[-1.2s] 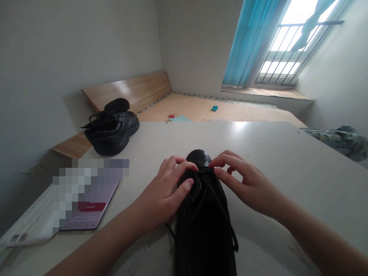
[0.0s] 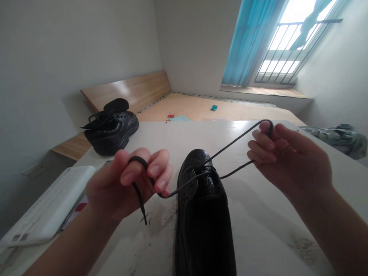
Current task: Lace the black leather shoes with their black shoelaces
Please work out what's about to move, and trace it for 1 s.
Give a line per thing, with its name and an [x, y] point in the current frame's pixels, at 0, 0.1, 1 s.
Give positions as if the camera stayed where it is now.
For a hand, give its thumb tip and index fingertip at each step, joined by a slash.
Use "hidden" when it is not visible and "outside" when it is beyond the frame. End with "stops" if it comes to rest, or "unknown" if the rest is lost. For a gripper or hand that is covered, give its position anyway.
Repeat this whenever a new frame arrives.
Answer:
black shoelace: [204, 172] [205, 167] [189, 185]
left hand: [135, 152]/[117, 191] [128, 181]/[113, 216] [197, 196]/[202, 178]
right hand: [265, 125]/[262, 133] [279, 119]/[270, 121] outside

